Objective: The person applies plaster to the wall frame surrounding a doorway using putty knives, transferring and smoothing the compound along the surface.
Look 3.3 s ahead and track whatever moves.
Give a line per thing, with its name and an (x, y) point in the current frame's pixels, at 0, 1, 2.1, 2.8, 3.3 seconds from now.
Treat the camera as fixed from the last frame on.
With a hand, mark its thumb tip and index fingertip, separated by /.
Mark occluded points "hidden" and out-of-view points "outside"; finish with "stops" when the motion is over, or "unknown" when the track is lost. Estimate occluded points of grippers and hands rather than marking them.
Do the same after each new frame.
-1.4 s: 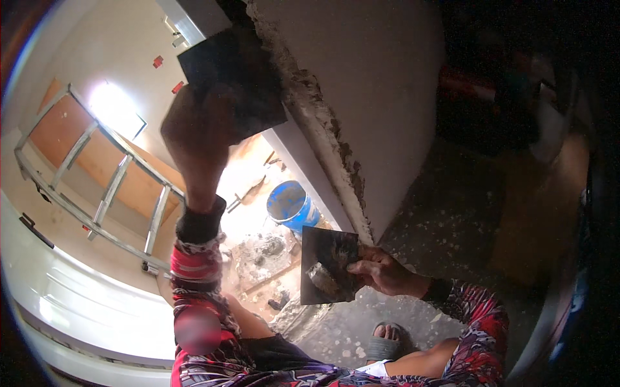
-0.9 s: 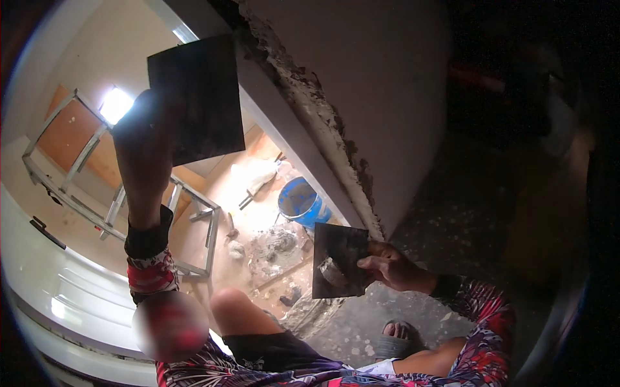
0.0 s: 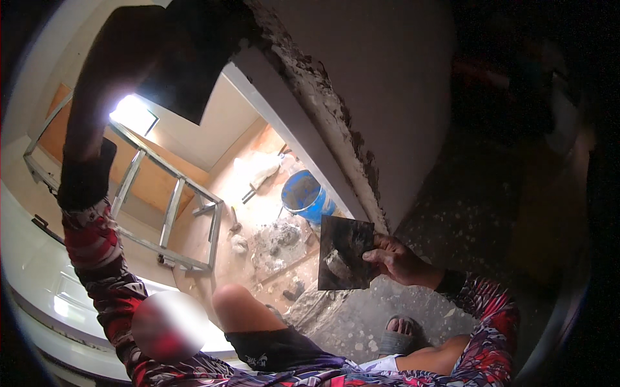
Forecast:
wide dark steel putty blade: (189, 58) (171, 74) (161, 38) (299, 205) (327, 236)
plaster-loaded steel putty blade: (346, 253) (345, 253) (346, 251) (352, 237) (363, 236)
left hand: (152, 64)/(161, 34) (139, 55)/(142, 20) (106, 63)/(105, 56) (271, 179)/(270, 188) (317, 223)/(328, 228)
right hand: (366, 254)/(352, 247) (364, 255)/(360, 254) (366, 253)/(362, 252) (375, 236)/(362, 223) (379, 246)/(369, 228)

